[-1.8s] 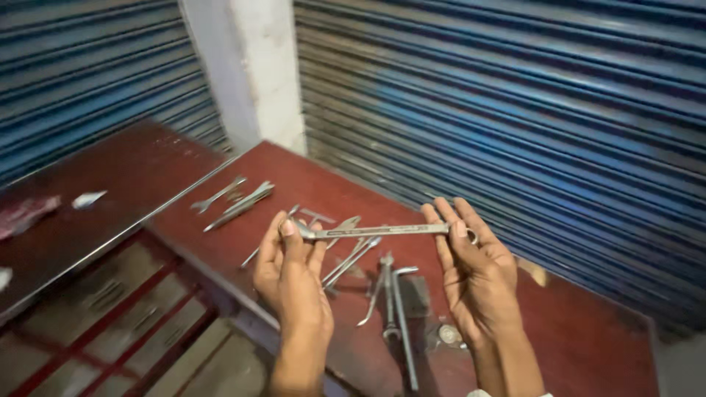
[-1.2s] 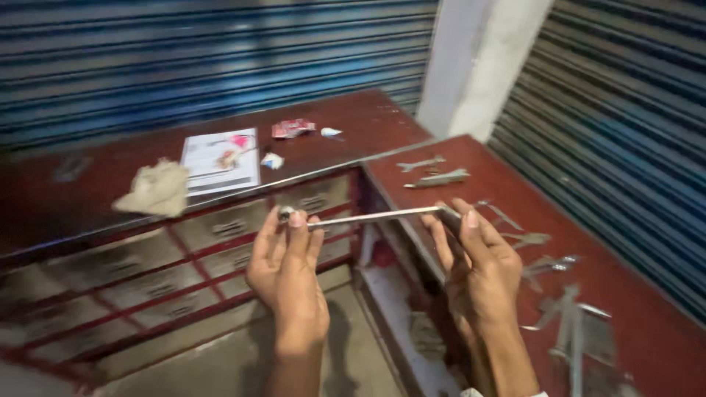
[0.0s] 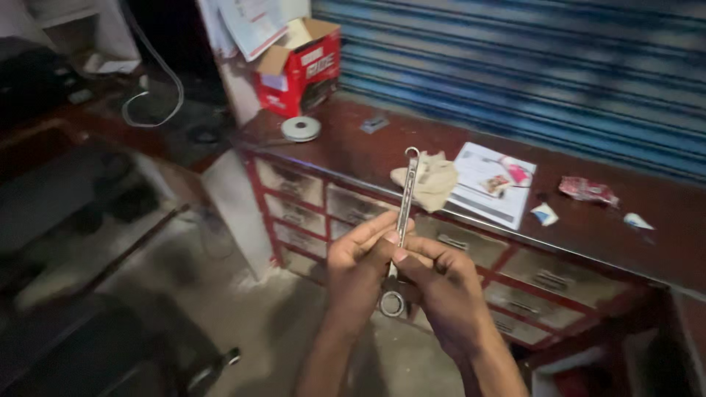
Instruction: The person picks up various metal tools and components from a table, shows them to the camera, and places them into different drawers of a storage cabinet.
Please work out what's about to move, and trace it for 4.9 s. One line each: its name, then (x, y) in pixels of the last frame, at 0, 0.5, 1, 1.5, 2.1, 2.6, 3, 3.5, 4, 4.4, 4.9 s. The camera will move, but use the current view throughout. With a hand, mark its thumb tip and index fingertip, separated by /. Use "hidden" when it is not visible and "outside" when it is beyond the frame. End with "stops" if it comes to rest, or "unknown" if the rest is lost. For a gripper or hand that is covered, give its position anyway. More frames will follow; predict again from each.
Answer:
silver double-ended ring spanner: (403, 226) (244, 194) (208, 138) (234, 111) (261, 107) (257, 116) (269, 155) (265, 143) hidden hidden hidden
worn wooden drawer with yellow tools: (290, 182) (290, 182) (290, 182) (290, 182) (290, 182) (282, 182) (291, 183) (272, 191) (257, 201) (272, 170) (252, 113)
left hand: (393, 236)/(399, 215) (227, 191)/(232, 177) (193, 133)/(193, 137) (211, 109)/(218, 113) (245, 150)/(265, 159) (260, 153)/(273, 163) (256, 160)/(266, 168) (255, 178)/(258, 182) (253, 195)/(252, 196) (269, 167)/(269, 170) (313, 88)/(337, 97)
right hand: (399, 254)/(383, 253) (264, 205)/(253, 211) (253, 130)/(249, 140) (258, 113)/(255, 119) (275, 112)/(274, 117) (270, 119)/(270, 126) (286, 158)/(288, 161) (276, 152)/(277, 154) (274, 139)/(265, 148) (279, 123)/(278, 134) (344, 57)/(338, 59)

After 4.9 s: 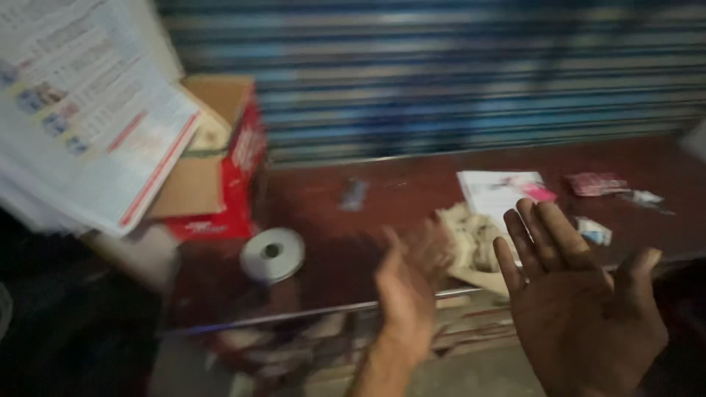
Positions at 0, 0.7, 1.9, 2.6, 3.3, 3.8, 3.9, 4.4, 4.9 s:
left hand: (395, 237)/(427, 227) outside unknown

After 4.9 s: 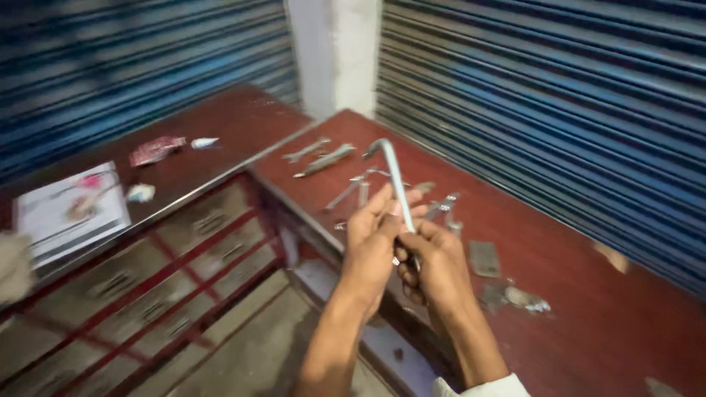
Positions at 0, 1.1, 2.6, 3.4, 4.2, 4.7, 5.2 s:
L-shaped steel wrench bar: (399, 196) outside outside outside outside hidden hidden
right hand: (405, 229)/(401, 247) outside outside outside outside outside outside

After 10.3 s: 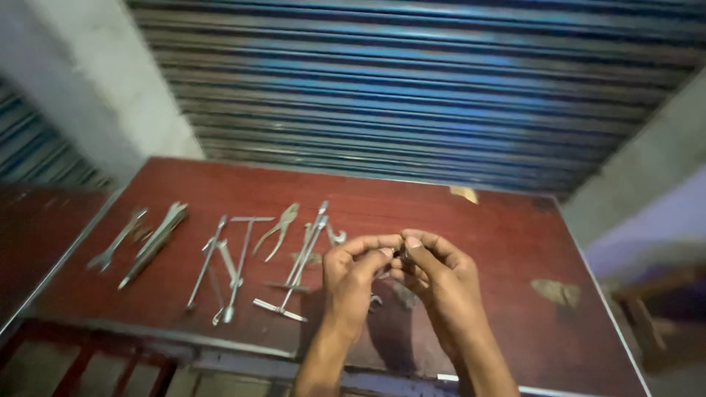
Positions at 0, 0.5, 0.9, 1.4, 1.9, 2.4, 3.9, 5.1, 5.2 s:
round metal medallion keyring: (402, 253) outside outside hidden hidden hidden hidden hidden hidden
left hand: (388, 250)/(398, 238) outside unknown
right hand: (413, 240)/(405, 233) outside/(186, 394) unknown

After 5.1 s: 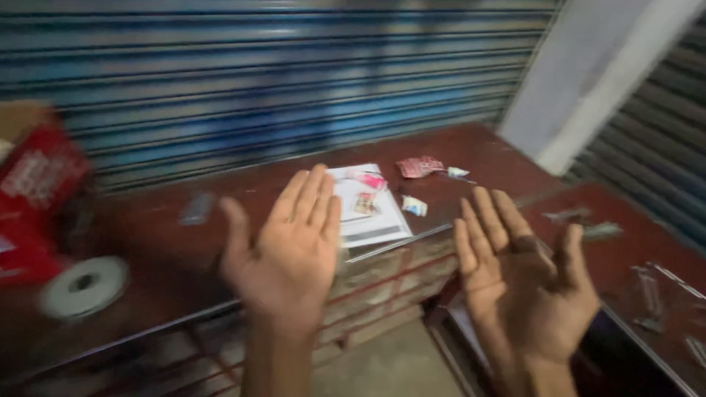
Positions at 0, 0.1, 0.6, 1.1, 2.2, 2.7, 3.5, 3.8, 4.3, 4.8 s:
left hand: (221, 203)/(313, 174) (305, 216)/(385, 191) (586, 203)/(627, 200) outside outside outside outside outside outside outside
right hand: (583, 223)/(493, 197) (684, 245)/(568, 206) outside outside outside outside outside outside outside outside

